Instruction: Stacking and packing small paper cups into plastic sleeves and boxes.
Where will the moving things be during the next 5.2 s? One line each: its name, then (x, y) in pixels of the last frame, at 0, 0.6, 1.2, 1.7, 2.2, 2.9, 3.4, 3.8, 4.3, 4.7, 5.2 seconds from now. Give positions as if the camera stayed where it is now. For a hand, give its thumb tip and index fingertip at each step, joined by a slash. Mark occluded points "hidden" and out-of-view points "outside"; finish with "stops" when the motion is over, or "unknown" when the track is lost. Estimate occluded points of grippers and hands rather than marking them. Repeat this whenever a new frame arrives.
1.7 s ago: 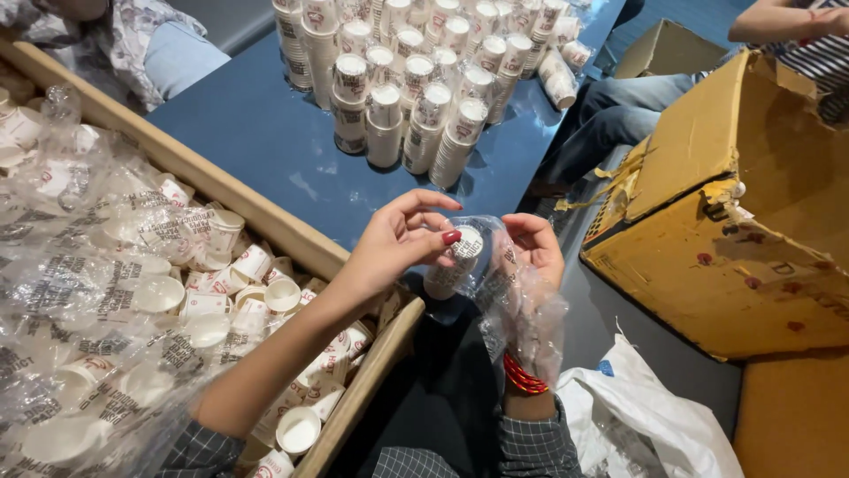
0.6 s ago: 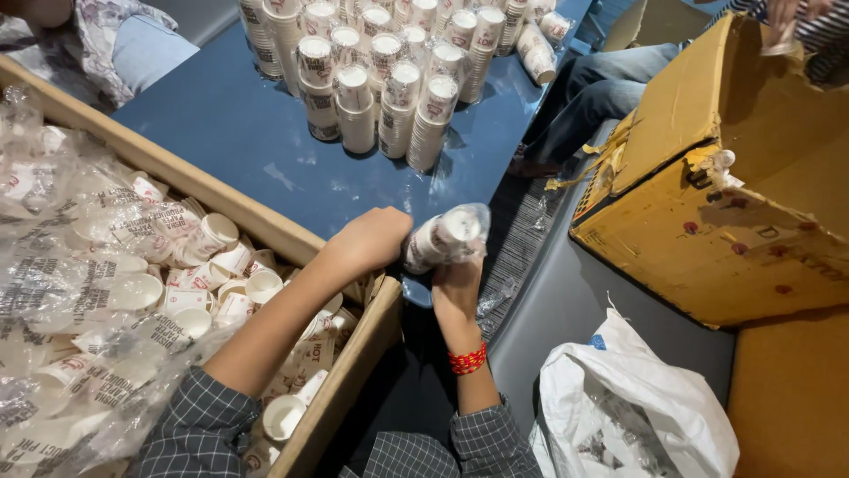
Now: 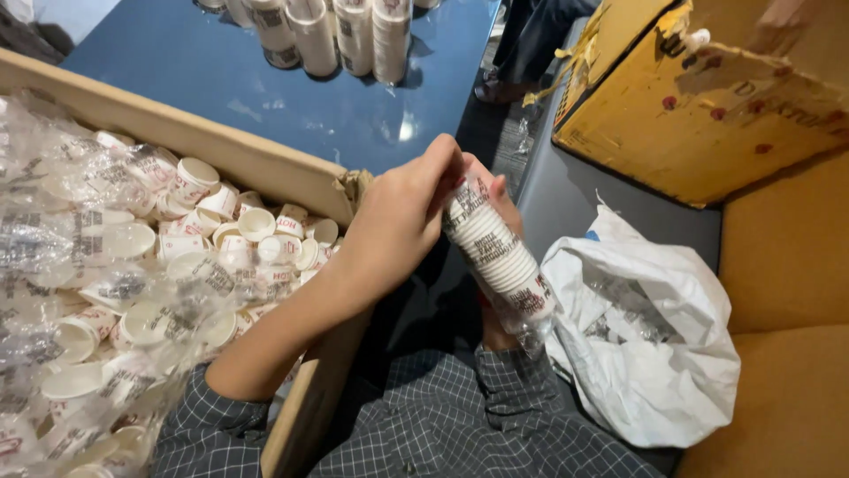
stack of paper cups in a clear sleeve: (496, 250) (349, 378) (401, 477) (424, 280) (349, 347) (305, 416) (234, 459) (377, 339) (418, 59) (409, 21) (409, 21)
left hand: (454, 182)/(452, 162) (431, 259)/(404, 224) (434, 245)/(428, 239) (427, 221)/(418, 192) (442, 286)/(423, 177) (450, 301)/(419, 238) (382, 201)/(416, 208) (384, 184)/(420, 214) (396, 180)/(410, 210) (394, 186)/(421, 202) (274, 184)/(301, 179)
right hand: (512, 168)/(456, 160) (489, 214)/(446, 202) (483, 321)/(436, 305) (502, 171)/(489, 180) (455, 222)/(446, 226) (413, 330)/(424, 290) (416, 364)/(394, 261) (407, 238)/(471, 212) (408, 77)/(445, 57) (419, 71)/(439, 51) (412, 148)/(438, 120)

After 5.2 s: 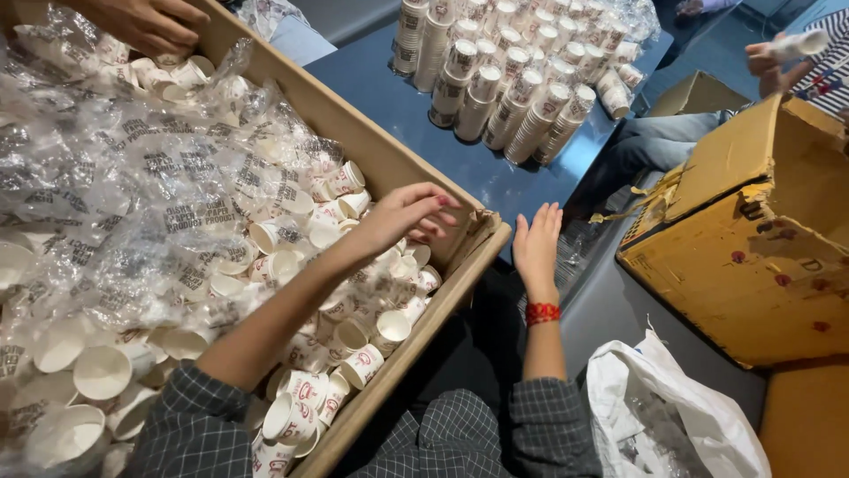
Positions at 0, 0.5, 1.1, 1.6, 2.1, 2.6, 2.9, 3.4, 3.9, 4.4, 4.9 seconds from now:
stack of nested white paper cups: hidden hidden hidden hidden hidden hidden (416, 237) (500, 264) (496, 272) (458, 264) (460, 264)
clear printed plastic sleeves: (153, 199) (153, 199) (91, 179) (113, 201) (178, 241) stops
left hand: (441, 200)/(453, 205) (380, 287)/(382, 244) (203, 184)/(206, 190) (442, 153)/(445, 147) (339, 257)/(342, 247) (391, 270)/(398, 233) (412, 263)/(420, 226) (479, 270)/(490, 222) (480, 284)/(522, 249) (403, 275)/(405, 269) (413, 227)/(400, 185)
right hand: (521, 217)/(547, 204) (523, 236)/(542, 219) (523, 237)/(543, 220) (522, 240)/(542, 222) (526, 238)/(545, 220) (525, 238)/(544, 221) (522, 245)/(543, 227) (478, 274)/(504, 236) (474, 284)/(506, 238) (445, 278)/(459, 245) (447, 280)/(466, 235)

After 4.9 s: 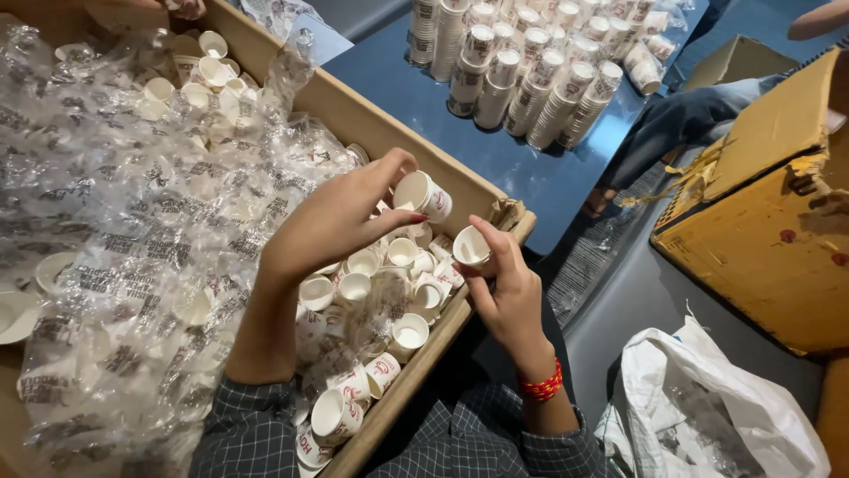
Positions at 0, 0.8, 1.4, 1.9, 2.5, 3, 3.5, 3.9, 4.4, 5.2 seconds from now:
stack of nested white paper cups: (474, 250) (479, 247) (472, 250) (495, 260) (528, 243) (486, 254) (494, 252) (493, 252) (512, 246) (500, 250)
few small paper cups with red print: hidden hidden (440, 160) (491, 199) (497, 211) hidden hidden hidden hidden hidden
left hand: (424, 216)/(408, 175) (408, 268)/(412, 246) (460, 191)/(441, 156) (491, 235)/(489, 214) (471, 230)/(483, 188) (475, 213)/(495, 175) (435, 271)/(434, 245) (445, 181)/(444, 188) (489, 221)/(502, 191) (442, 221)/(443, 216)
right hand: (462, 266)/(477, 220) (459, 261)/(486, 220) (469, 273)/(482, 216) (476, 272)/(515, 213) (511, 262)/(545, 224) (482, 286)/(495, 227) (490, 281)/(506, 224) (484, 277)/(500, 221) (497, 268)/(534, 218) (489, 270)/(510, 221)

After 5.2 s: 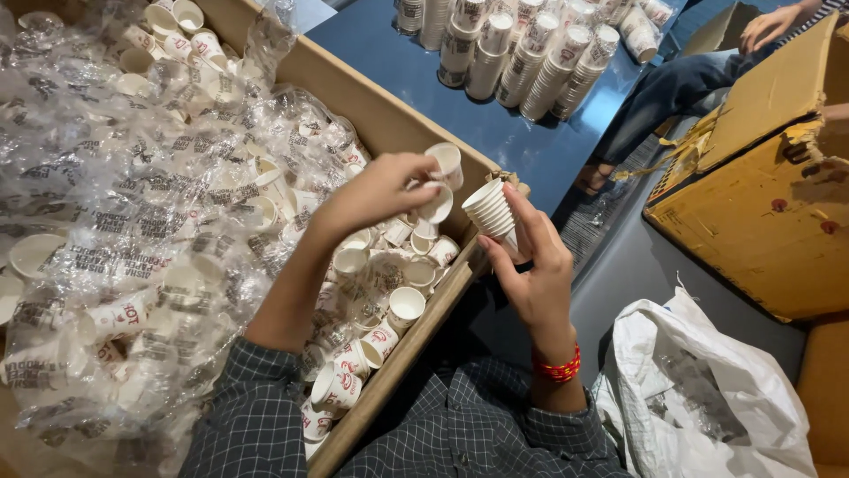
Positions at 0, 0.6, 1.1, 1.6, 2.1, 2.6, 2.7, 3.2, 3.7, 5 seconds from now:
stack of nested white paper cups: (496, 218) (489, 223) (505, 233) (524, 225) (515, 218) (530, 216) (524, 215) stops
small paper cup with red print: (444, 166) (474, 140) (504, 178) (454, 140) hidden hidden hidden hidden hidden hidden
small paper cup with red print: (432, 202) (441, 179) (472, 212) hidden hidden hidden hidden hidden hidden hidden
left hand: (436, 190)/(438, 185) (434, 167)/(457, 165) (469, 209)/(488, 195) (461, 192)/(468, 156) (478, 198)/(483, 180) (429, 290)/(442, 272) (423, 285)/(434, 272) (433, 157)/(450, 126) (480, 193)/(501, 184) (439, 128)/(473, 110)
right hand: (484, 239)/(507, 188) (473, 250)/(501, 196) (496, 264)/(522, 213) (516, 259)/(541, 205) (511, 253)/(539, 199) (524, 244)/(555, 192) (521, 245)/(549, 192) (512, 244)/(537, 194) stops

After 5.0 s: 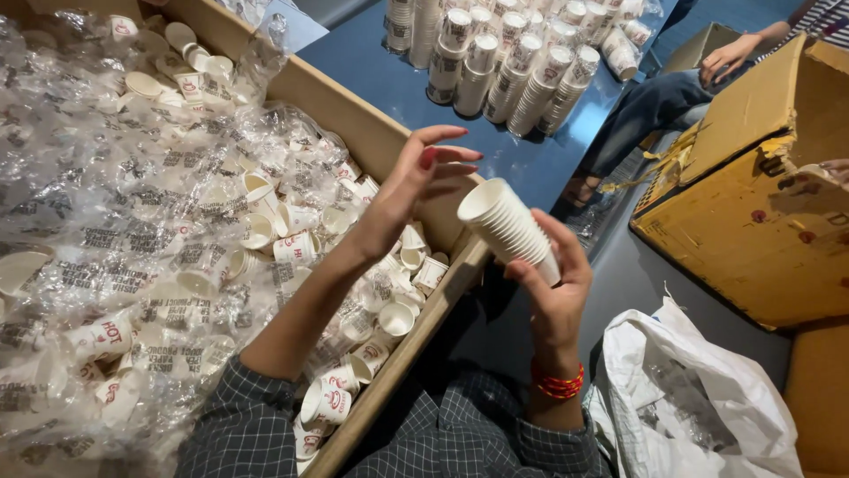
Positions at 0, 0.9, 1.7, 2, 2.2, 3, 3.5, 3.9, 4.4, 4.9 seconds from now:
stack of nested white paper cups: (511, 232) (554, 222) (508, 240) (512, 244) (520, 248) (518, 238) (540, 231) (532, 231) (506, 236) (517, 233)
small paper cup with red print: hidden hidden (445, 205) (446, 215) (453, 220) hidden hidden hidden hidden hidden
small paper cup with red print: hidden hidden hidden hidden hidden hidden hidden (429, 184) (451, 177) hidden
left hand: (430, 152)/(462, 134) (403, 274)/(407, 265) (427, 186)/(458, 170) (428, 197)/(465, 171) (442, 205)/(468, 173) (451, 209)/(481, 181) (411, 316)/(421, 303) (417, 174)/(438, 164) (444, 200)/(445, 164) (470, 214)/(486, 208)
right hand: (506, 265)/(528, 214) (559, 248)/(575, 205) (517, 266)/(520, 218) (519, 269)/(524, 222) (523, 272)/(529, 226) (519, 272)/(537, 223) (558, 265)/(560, 215) (545, 262)/(551, 216) (516, 267)/(524, 219) (522, 264)/(537, 219)

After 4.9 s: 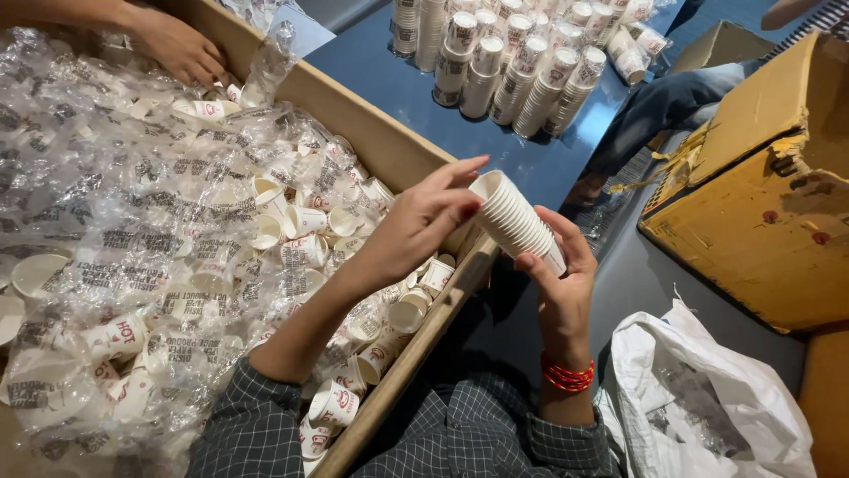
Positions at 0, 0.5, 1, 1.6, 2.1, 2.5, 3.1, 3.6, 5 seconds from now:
stack of nested white paper cups: (517, 224) (532, 217) (530, 221) (531, 221) (498, 231) (485, 244) (539, 218) (556, 213) (513, 226)
left hand: (470, 204)/(486, 199) (420, 252)/(426, 237) (406, 222)/(407, 223) (395, 219)/(400, 219) (447, 188)/(466, 158) (440, 193)/(476, 154) (416, 152)/(442, 142) (327, 170)/(332, 175) (395, 235)/(399, 226)
right hand: (523, 255)/(538, 211) (542, 249)/(557, 204) (540, 251)/(554, 207) (540, 251)/(555, 206) (509, 258)/(522, 213) (493, 280)/(503, 234) (570, 257)/(558, 209) (588, 249)/(570, 202) (552, 257)/(533, 217)

